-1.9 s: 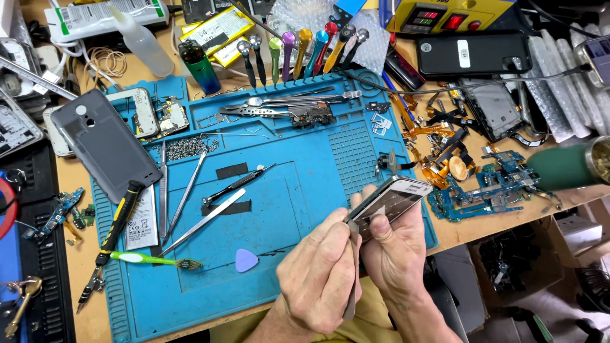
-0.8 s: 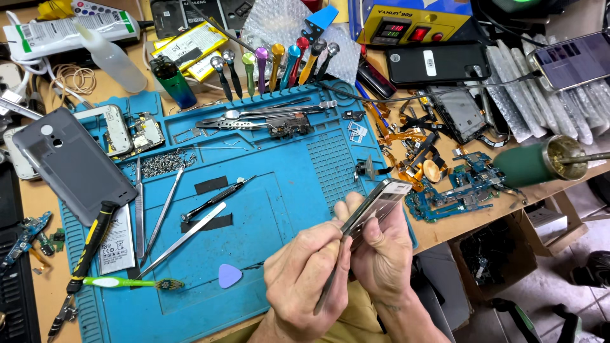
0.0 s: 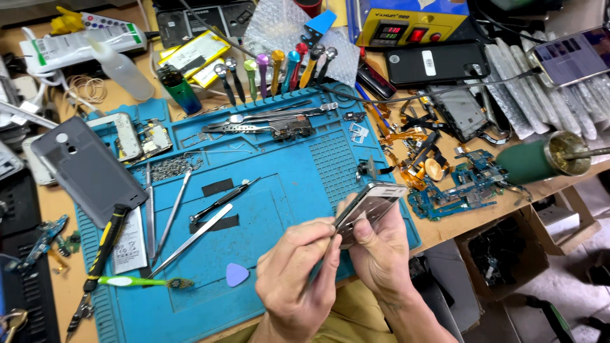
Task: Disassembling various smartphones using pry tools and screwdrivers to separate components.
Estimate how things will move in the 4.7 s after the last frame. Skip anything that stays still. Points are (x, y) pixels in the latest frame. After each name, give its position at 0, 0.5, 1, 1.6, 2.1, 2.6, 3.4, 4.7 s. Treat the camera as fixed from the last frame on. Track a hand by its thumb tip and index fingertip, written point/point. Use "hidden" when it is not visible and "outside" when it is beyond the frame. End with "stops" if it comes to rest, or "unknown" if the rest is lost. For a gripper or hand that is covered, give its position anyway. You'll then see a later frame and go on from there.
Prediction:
smartphone with back cover off: (368, 212) (357, 213) (350, 214) (347, 220) (348, 222) (342, 233) (339, 243) (346, 265)
thin flat metal pry blade: (319, 264) (313, 258) (305, 263) hidden hidden hidden hidden hidden
long metal spudger: (173, 213) (173, 213) (170, 200) (267, 271) (294, 280) (273, 292) (273, 328) (267, 306)
green toothbrush: (143, 282) (143, 282) (177, 315) (147, 301) stops
left hand: (335, 237)/(334, 244) (188, 255)/(178, 251) (175, 222)/(158, 230) (290, 255)/(283, 249) (314, 258)/(310, 256) (305, 259)/(305, 256) (286, 303)/(291, 294) (296, 298)/(301, 295)
right hand: (361, 224)/(363, 209) (353, 221)/(369, 176) (347, 221)/(356, 193) (342, 225)/(350, 196) (343, 227)/(351, 210) (335, 242)/(341, 213) (328, 249)/(326, 222) (305, 286)/(348, 206)

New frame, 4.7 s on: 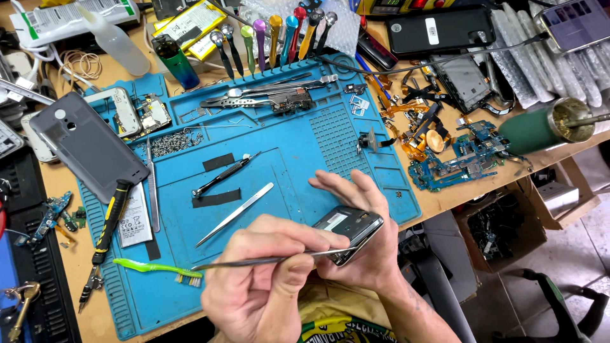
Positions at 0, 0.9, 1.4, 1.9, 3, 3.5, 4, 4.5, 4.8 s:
smartphone with back cover off: (348, 232) (368, 222) (385, 233) (392, 277) (367, 244) (355, 177) (350, 181) (330, 203) (327, 211)
thin flat metal pry blade: hidden (405, 254) (421, 239) (440, 263) (434, 283) (318, 227) (252, 196) (270, 195) (270, 195)
long metal spudger: (272, 259) (274, 209) (291, 187) stops
left hand: (300, 254)/(305, 254) (274, 224)/(267, 222) (298, 227)/(295, 225) (349, 281)/(311, 278) (272, 240)/(280, 239) (365, 264)/(346, 234) (292, 226)/(260, 186) (334, 255)/(320, 235) (336, 259)/(323, 237)
right hand: (308, 252)/(349, 175) (402, 221)/(333, 157) (427, 223)/(320, 172) (216, 270)/(200, 277) (400, 235)/(318, 164) (337, 188)/(385, 124) (349, 191)/(360, 121) (332, 224)/(317, 132) (331, 233)/(304, 144)

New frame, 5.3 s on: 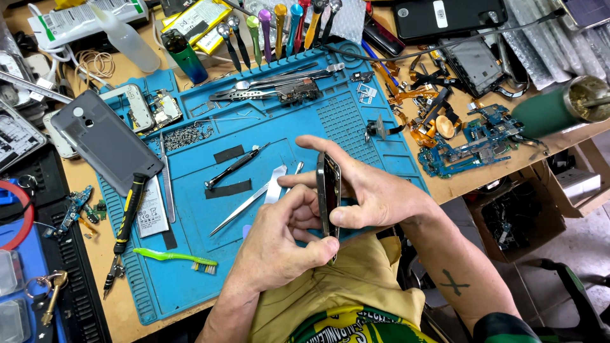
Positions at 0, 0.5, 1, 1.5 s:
left hand: (334, 242)/(328, 221) (329, 242)/(328, 216) (317, 232)/(325, 200) (319, 218)/(307, 188)
right hand: (332, 218)/(298, 143) (333, 216)/(297, 146) (345, 203)/(304, 125) (329, 197)/(302, 162)

